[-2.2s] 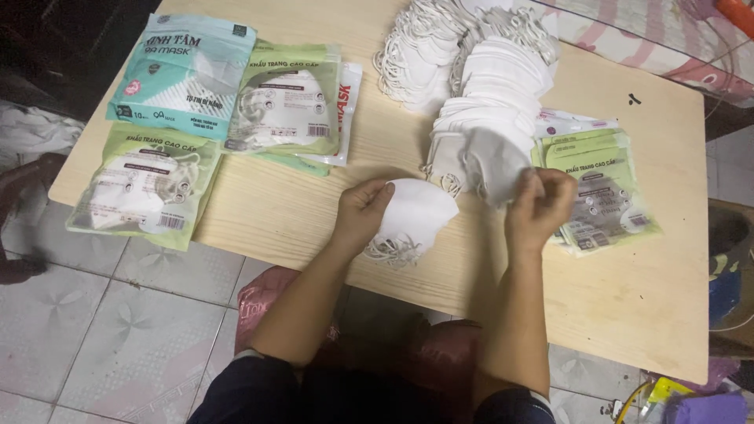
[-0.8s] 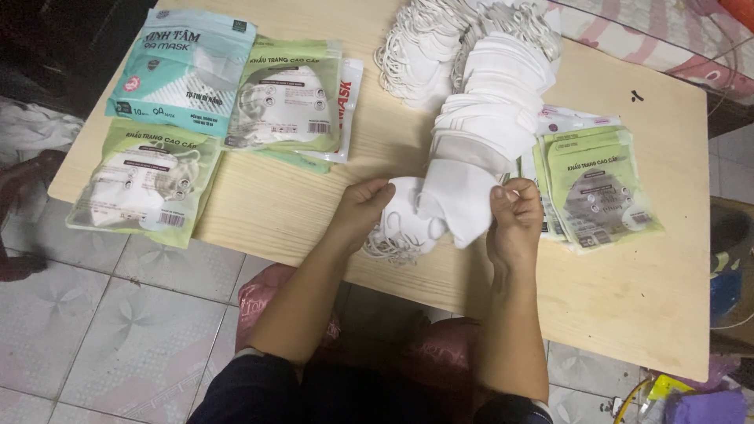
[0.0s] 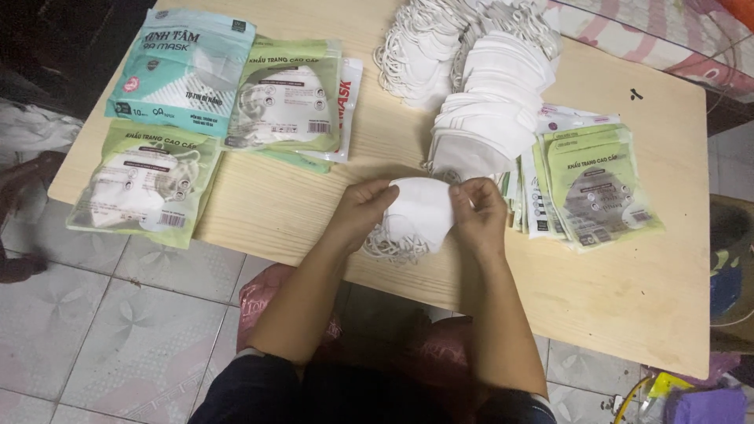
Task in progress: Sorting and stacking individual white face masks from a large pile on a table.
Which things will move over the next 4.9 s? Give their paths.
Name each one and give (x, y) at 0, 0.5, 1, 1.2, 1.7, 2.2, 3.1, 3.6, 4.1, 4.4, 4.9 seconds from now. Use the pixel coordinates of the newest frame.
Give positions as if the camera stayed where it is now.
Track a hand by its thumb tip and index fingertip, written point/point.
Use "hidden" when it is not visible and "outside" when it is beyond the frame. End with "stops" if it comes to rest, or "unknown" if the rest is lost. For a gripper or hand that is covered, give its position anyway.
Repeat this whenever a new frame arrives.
stack of white face masks: (409, 221) (411, 221) (400, 224) (404, 226) (417, 223) (415, 224) (405, 233) (414, 236) (402, 233) (434, 211) (467, 184)
white face mask: (469, 159) (461, 163) (444, 206) (424, 213) hidden hidden hidden hidden hidden hidden hidden
white face mask: hidden hidden hidden hidden (462, 157) (481, 165) (441, 218) (417, 195) (391, 184) (386, 180) (415, 218)
left hand: (396, 186)/(402, 187) (397, 190)/(403, 190) (390, 187)/(400, 188) (393, 184)/(405, 186) (401, 196)/(407, 175) (397, 198)/(404, 175) (394, 200)/(405, 193) (398, 203)/(403, 199) (358, 177)/(364, 176) (347, 169)/(354, 166) (398, 194)/(406, 190)
right hand: (459, 187)/(464, 189) (487, 163)/(496, 165) (473, 192)/(477, 191) (447, 201)/(453, 199) (474, 162)/(494, 138) (499, 164)/(516, 152) (463, 200)/(466, 193) (449, 190)/(448, 184) (401, 234)/(425, 184) (441, 214)/(458, 174) (479, 189)/(514, 154)

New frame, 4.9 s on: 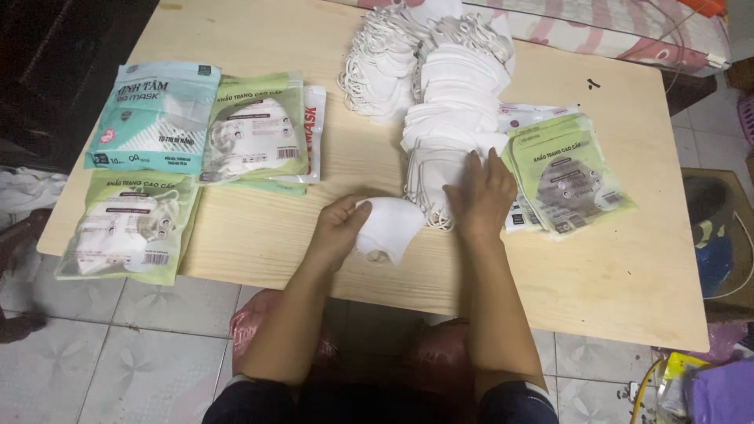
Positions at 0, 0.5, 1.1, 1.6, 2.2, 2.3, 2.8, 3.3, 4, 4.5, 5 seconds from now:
white face mask: hidden (437, 186) (406, 225) (398, 227) hidden hidden hidden hidden hidden hidden hidden
white face mask: hidden hidden hidden hidden (440, 185) (440, 185) (436, 194) (436, 205) (404, 234) (430, 243) (389, 229)
left hand: (369, 203)/(376, 199) (367, 201)/(377, 196) (367, 202)/(380, 196) (370, 205)/(382, 198) (372, 208)/(380, 198) (372, 207)/(381, 198) (366, 205)/(374, 195) (357, 199)/(368, 188) (358, 201)/(370, 193) (352, 198)/(367, 193) (360, 198)/(376, 201)
right hand: (449, 190)/(474, 152) (454, 182)/(458, 173) (420, 206)/(424, 200) (405, 210)/(410, 205) (444, 197)/(464, 166) (447, 196)/(463, 170) (456, 183)/(458, 180) (471, 187)/(478, 185) (417, 211)/(423, 210) (432, 212)/(438, 208) (400, 210)/(411, 209)

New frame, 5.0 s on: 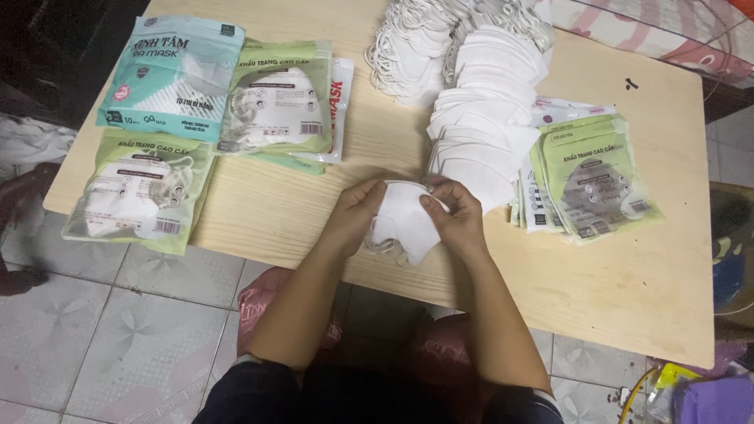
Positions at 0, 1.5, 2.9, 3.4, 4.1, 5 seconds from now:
stack of white face masks: (401, 219) (398, 219) (400, 211) (409, 232) (413, 225) (408, 222)
white face mask: hidden hidden (457, 214) (415, 231) hidden hidden
white face mask: hidden hidden hidden hidden (458, 176) (422, 218)
left hand: (383, 183)/(398, 187) (387, 189)/(399, 187) (384, 183)/(398, 182) (396, 201)/(408, 200) (396, 196)/(405, 190) (392, 190)/(404, 185)
right hand: (421, 198)/(433, 199) (446, 202)/(452, 194) (477, 193)/(485, 190) (422, 211)/(428, 203) (459, 183)/(487, 148) (431, 205)/(439, 203)

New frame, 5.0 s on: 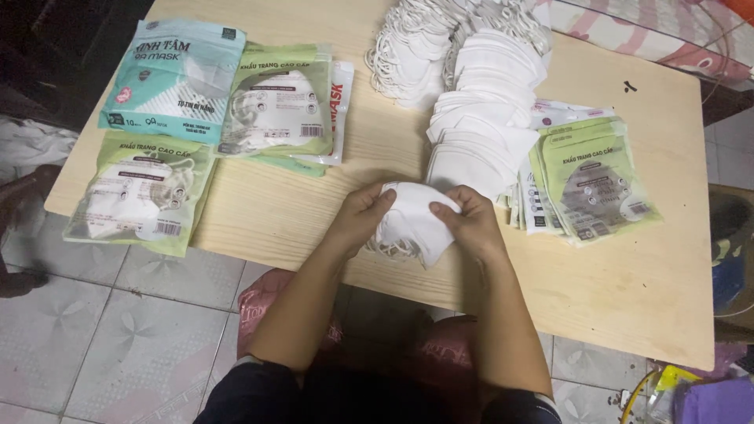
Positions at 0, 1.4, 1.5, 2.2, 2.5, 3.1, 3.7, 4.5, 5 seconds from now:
white face mask: hidden (472, 184) (455, 201) (421, 216) hidden hidden hidden hidden hidden
white face mask: hidden hidden hidden (462, 170) (462, 170) (483, 166) (424, 218) hidden hidden
left hand: (391, 191)/(403, 187) (390, 194)/(399, 186) (389, 195)/(398, 188) (397, 197)/(406, 193) (395, 196)/(405, 188) (393, 195)/(402, 187) (394, 195)/(402, 188) (404, 209)/(398, 165) (399, 205)/(416, 195)
right hand: (431, 206)/(438, 204) (498, 181)/(508, 183) (478, 185)/(487, 184) (447, 194)/(453, 194) (472, 192)/(494, 167) (510, 180)/(518, 180) (445, 207)/(451, 205) (421, 208)/(432, 198) (423, 212)/(436, 195)

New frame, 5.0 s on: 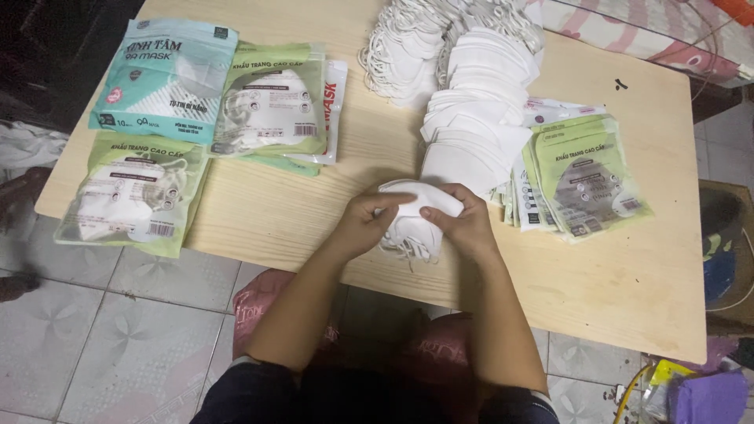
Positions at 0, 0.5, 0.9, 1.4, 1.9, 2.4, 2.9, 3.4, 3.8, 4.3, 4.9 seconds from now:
stack of white face masks: (415, 219) (410, 218) (407, 216) (405, 215) (394, 221) (414, 222) (408, 220) (401, 225) (407, 219) stops
white face mask: hidden (454, 171) (452, 174) (466, 178) (422, 215) (419, 222) hidden hidden hidden hidden hidden
white face mask: hidden hidden hidden hidden hidden (451, 167) (463, 175) (424, 205) (416, 208) hidden hidden
white face mask: hidden hidden hidden hidden hidden hidden hidden hidden hidden (457, 168) (473, 171)
left hand: (394, 204)/(410, 193) (387, 208)/(404, 197) (385, 206)/(403, 196) (388, 208)/(404, 195) (390, 179)/(404, 190) (396, 197)/(403, 203) (397, 195)/(405, 190) (386, 187)/(399, 199) (385, 182)/(403, 190) (386, 187)/(400, 190) (385, 189)/(399, 190)
right hand: (417, 211)/(430, 193) (471, 192)/(491, 166) (482, 179)/(485, 175) (506, 179)/(509, 178) (457, 191)/(461, 189) (467, 178)/(484, 162) (497, 178)/(501, 177) (462, 189)/(465, 188) (446, 194)/(451, 191) (471, 180)/(504, 155) (511, 179)/(516, 182)

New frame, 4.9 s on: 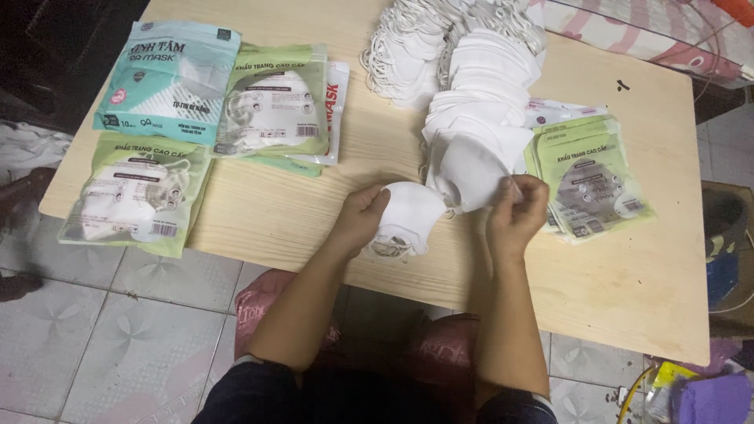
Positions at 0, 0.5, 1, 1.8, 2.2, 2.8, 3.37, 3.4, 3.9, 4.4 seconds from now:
white face mask: (474, 172) (421, 211) hidden hidden hidden hidden hidden hidden hidden hidden
white face mask: hidden hidden (459, 167) (485, 162) (432, 210) (422, 215) hidden hidden hidden hidden
white face mask: hidden hidden hidden hidden hidden (460, 166) (457, 172) (457, 172) (500, 179) (434, 211)
right hand: (512, 180)/(517, 182) (453, 195)/(457, 194) (468, 182)/(487, 164) (507, 178)/(517, 182) (461, 200)/(466, 198) (474, 180)/(482, 175) (484, 178)/(495, 173) (485, 176)/(496, 173) (548, 185)/(558, 187) (468, 195)/(469, 187)

